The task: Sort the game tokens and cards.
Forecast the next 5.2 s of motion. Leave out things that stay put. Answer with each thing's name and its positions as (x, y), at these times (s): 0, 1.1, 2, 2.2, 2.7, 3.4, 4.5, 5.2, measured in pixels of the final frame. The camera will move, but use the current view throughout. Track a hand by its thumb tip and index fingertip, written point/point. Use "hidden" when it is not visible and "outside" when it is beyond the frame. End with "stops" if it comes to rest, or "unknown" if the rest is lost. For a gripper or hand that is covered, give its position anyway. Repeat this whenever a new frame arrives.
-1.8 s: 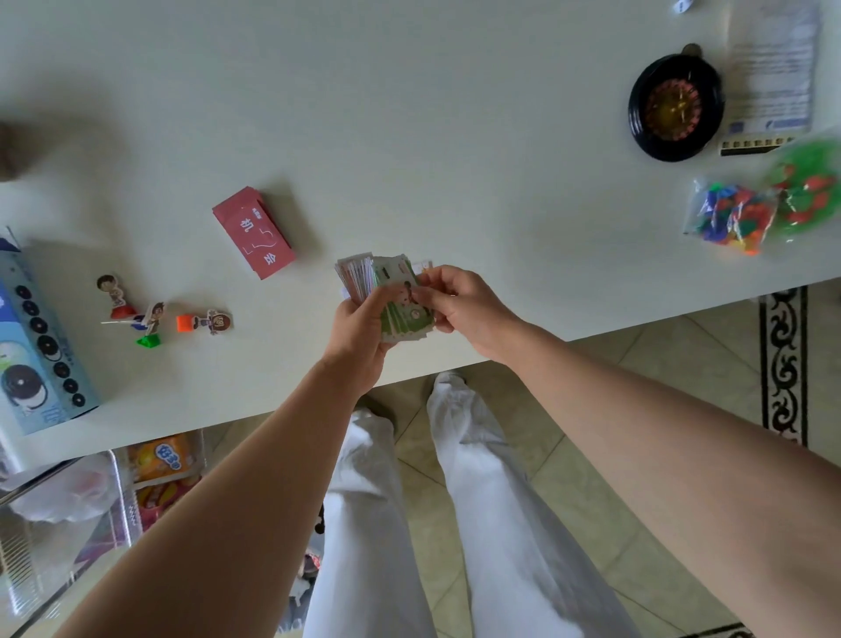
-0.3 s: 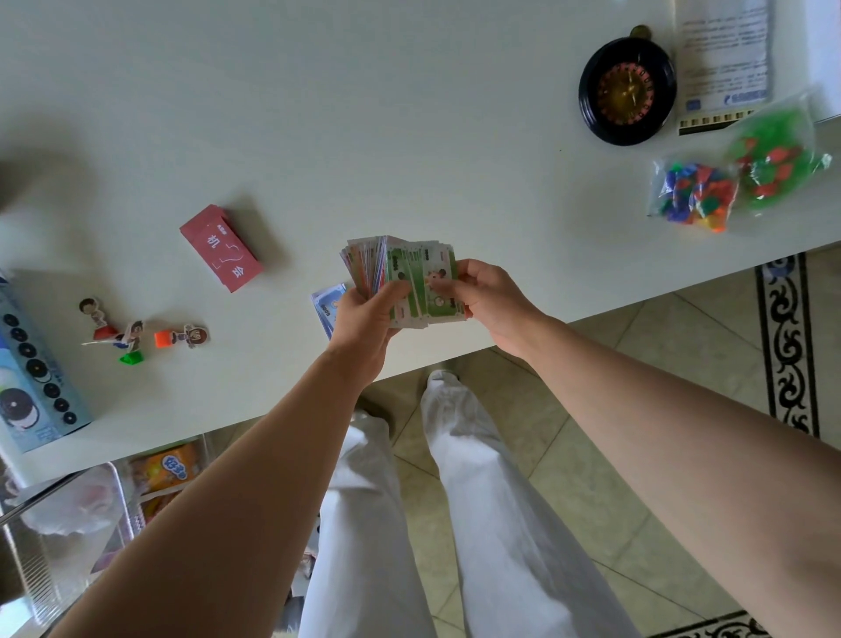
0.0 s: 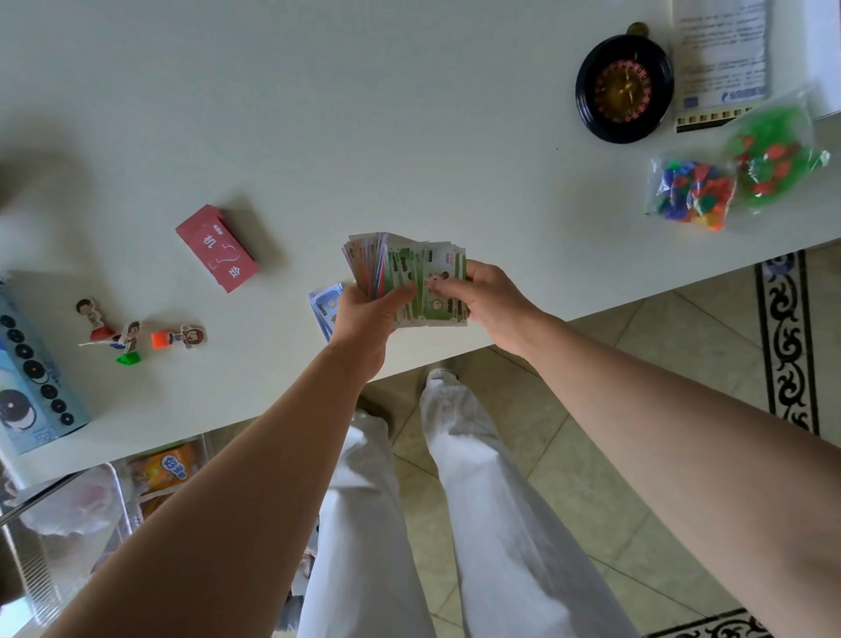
stack of mixed play money: (378, 270) (388, 263) (396, 224) (395, 219) (401, 212) (415, 210) (359, 252) (403, 251)
green play money stack: (428, 283) (448, 273) (461, 251) (453, 257) (441, 249) (453, 246) (424, 281) (432, 295)
left hand: (414, 292)/(409, 275) (427, 278)/(417, 263) (432, 256)/(423, 236) (426, 258)/(423, 235) (414, 242)/(421, 221) (426, 240)/(434, 227) (367, 273)/(388, 259) (416, 266)/(423, 258)
right hand: (428, 282)/(428, 275) (454, 272)/(451, 265) (460, 251)/(452, 241) (446, 254)/(441, 251) (462, 248)/(460, 239) (470, 245)/(477, 242) (431, 267)/(443, 288) (431, 233)/(433, 241)

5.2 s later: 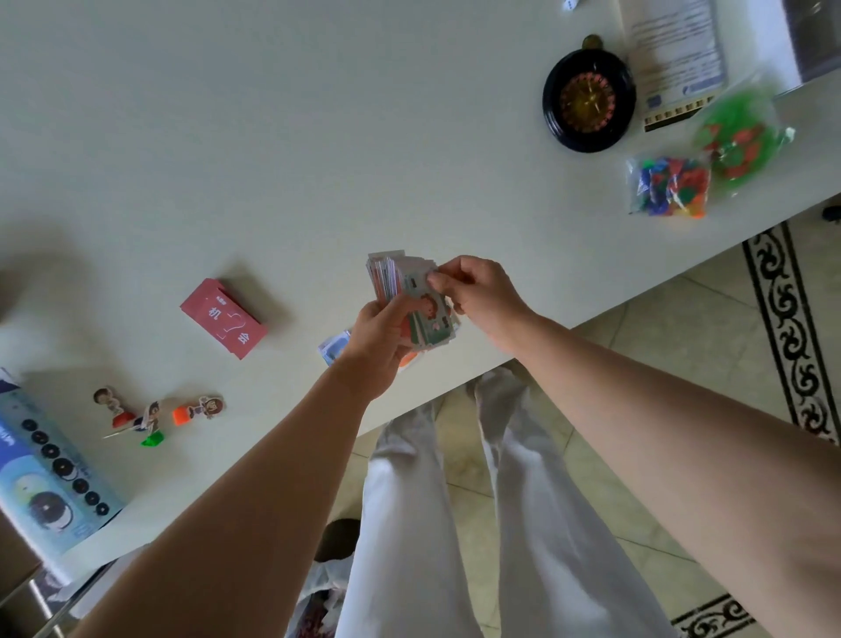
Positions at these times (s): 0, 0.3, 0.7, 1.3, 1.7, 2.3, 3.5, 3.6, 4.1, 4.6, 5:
stack of mixed play money: (405, 296) (413, 269) (429, 252) (438, 247) (445, 248) (461, 245) (462, 245) (471, 246) (437, 237) (406, 262) (399, 272)
green play money stack: (450, 304) (467, 301) stops
teal play money stack: (426, 305) (453, 278) (483, 257) (499, 253) (508, 257) (527, 247) (500, 268) (505, 268) (487, 254) (463, 289) (460, 290)
left hand: (420, 309)/(425, 299) (452, 288)/(449, 272) (465, 272)/(463, 256) (477, 267)/(472, 250) (483, 273)/(481, 253) (492, 257)/(487, 241) (473, 275)/(474, 257) (478, 275)/(477, 264) (467, 265)/(464, 259) (430, 282)/(428, 273) (413, 296)/(425, 281)
right hand: (430, 275)/(432, 282) (456, 264)/(461, 273) (490, 248)/(490, 253) (509, 245)/(503, 245) (510, 251)/(508, 256) (517, 244)/(514, 253) (522, 276)/(528, 264) (518, 274)/(519, 265) (479, 273)/(482, 279) (472, 290)/(478, 291) (463, 286)/(483, 289)

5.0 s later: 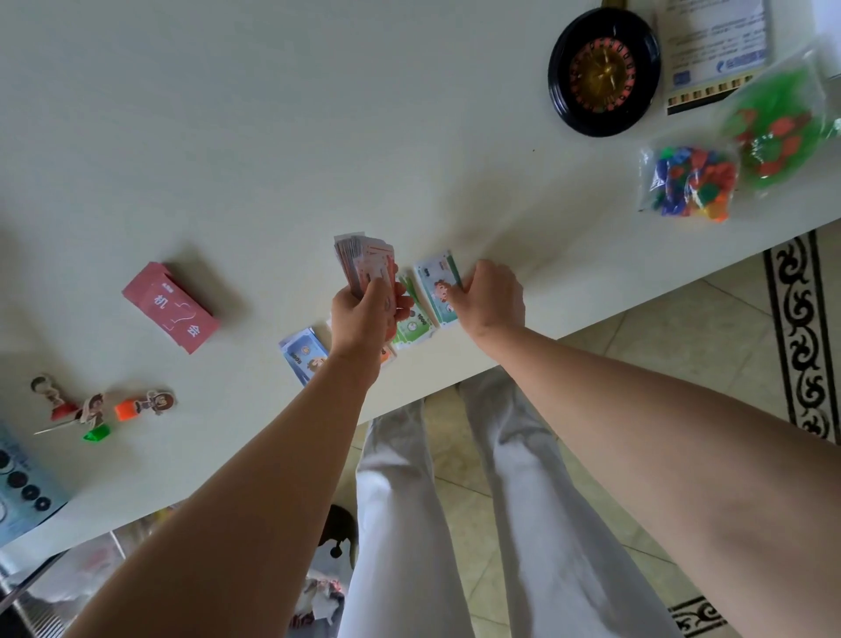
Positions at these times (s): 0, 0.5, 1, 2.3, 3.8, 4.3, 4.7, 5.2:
stack of mixed play money: (368, 267) (420, 266) (434, 244) (434, 231) (495, 244) (475, 229) (459, 231) (428, 248)
teal play money stack: (440, 288) (452, 296) (465, 305) stops
red play money stack: hidden (445, 281) (479, 263) (508, 264) (527, 266) (517, 248) (502, 258) (487, 271)
left hand: (383, 295)/(398, 278) (444, 278)/(449, 273) (471, 265)/(467, 250) (463, 260)/(470, 250) (503, 266)/(495, 265) (488, 256)/(491, 253) (491, 254)/(483, 263) (444, 269)/(456, 273)
right hand: (445, 283)/(467, 288) (450, 253)/(449, 261) (487, 250)/(485, 255) (513, 262)/(519, 259) (542, 282)/(568, 254) (533, 258)/(538, 262) (507, 261)/(512, 269) (501, 271)/(509, 281)

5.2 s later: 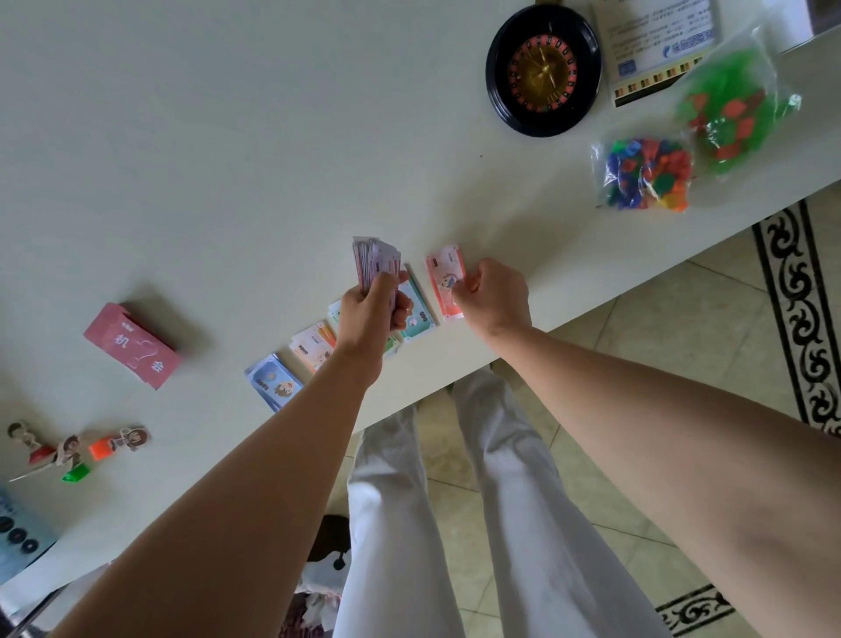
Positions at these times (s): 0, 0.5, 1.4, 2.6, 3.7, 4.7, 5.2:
stack of mixed play money: (377, 267) (399, 279) (405, 255) (419, 246) (461, 225) (451, 220) (449, 231)
red play money stack: (448, 280) (454, 306) stops
light purple play money stack: hidden (419, 292) (450, 264) (473, 261) (493, 258) (496, 245) (493, 259)
left hand: (395, 287)/(409, 289) (422, 284)/(428, 289) (433, 274)/(432, 265) (448, 263)/(448, 255) (467, 251)/(478, 234) (477, 247)/(475, 257) (471, 254)/(478, 252)
right hand: (460, 281)/(468, 290) (420, 267)/(420, 271) (456, 259)/(458, 257) (472, 263)/(469, 261) (511, 269)/(520, 250) (494, 257)/(505, 271) (504, 261)/(516, 277)

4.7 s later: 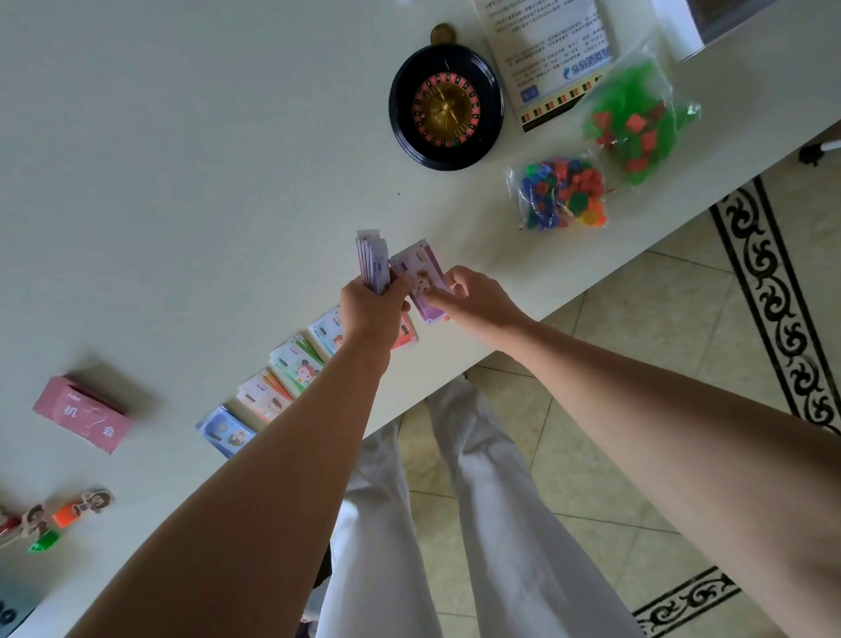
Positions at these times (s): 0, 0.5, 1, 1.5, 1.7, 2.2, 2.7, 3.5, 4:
stack of mixed play money: (373, 262) (371, 272) (368, 299) (364, 292) (356, 297) (337, 295) (335, 287) (352, 269) (375, 255)
light purple play money stack: (423, 279) (427, 289) (425, 288) (433, 307) stops
indigo play money stack: hidden hidden hidden (379, 293) (380, 286) (387, 280) (391, 280) (423, 266) (465, 253)
left hand: (403, 284)/(401, 294) (397, 292)/(404, 289) (380, 306)/(397, 292) (370, 281)/(382, 282) (370, 299)/(379, 292) (359, 299)/(363, 294) (368, 292)/(362, 286) (402, 288)/(386, 276) (399, 274)/(406, 265)
right hand: (419, 293)/(436, 302) (437, 290)/(449, 305) (438, 277)/(467, 262) (386, 283)/(383, 278) (385, 280)/(384, 282) (379, 279)/(381, 277) (388, 280)/(395, 272) (418, 270)/(417, 266) (472, 259)/(482, 261)

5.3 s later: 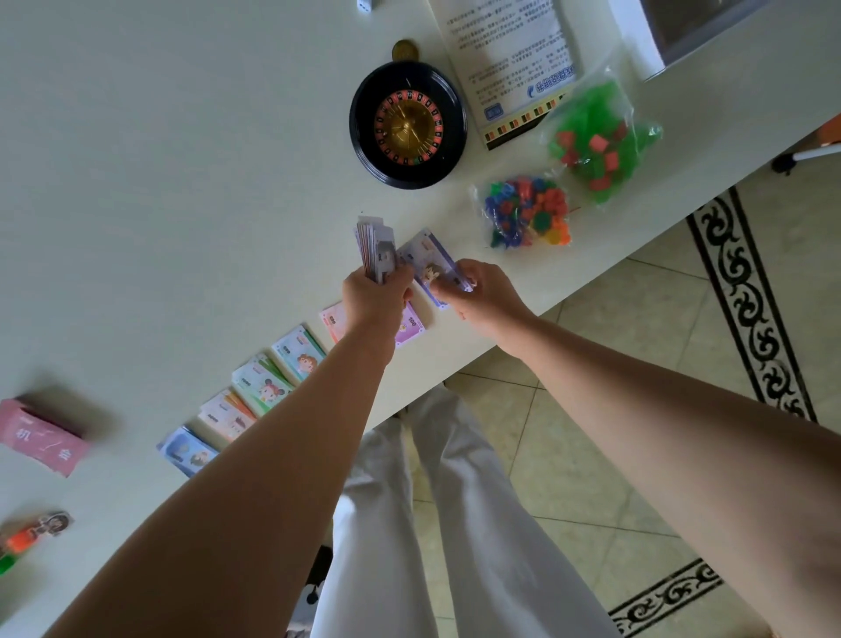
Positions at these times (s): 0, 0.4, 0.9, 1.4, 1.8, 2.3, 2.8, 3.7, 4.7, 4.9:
stack of mixed play money: (377, 250) (380, 250) (368, 262) (341, 325) (260, 396) (170, 530) (86, 611) (91, 578) (158, 515) (182, 490)
left hand: (407, 274)/(405, 283) (409, 275)/(407, 286) (382, 280)/(404, 265) (374, 352)/(374, 345) (298, 422)/(299, 424) (184, 537)/(214, 534) (86, 617)/(108, 593) (94, 587)/(88, 586) (151, 538)/(144, 535) (170, 509)/(171, 510)
right hand: (434, 284)/(447, 294) (448, 286)/(454, 290) (450, 275)/(476, 272) (304, 306)/(330, 321) (224, 397)/(257, 405) (131, 524)/(167, 520) (71, 596)/(89, 589) (96, 564)/(95, 563) (176, 500)/(173, 494) (200, 474)/(195, 469)

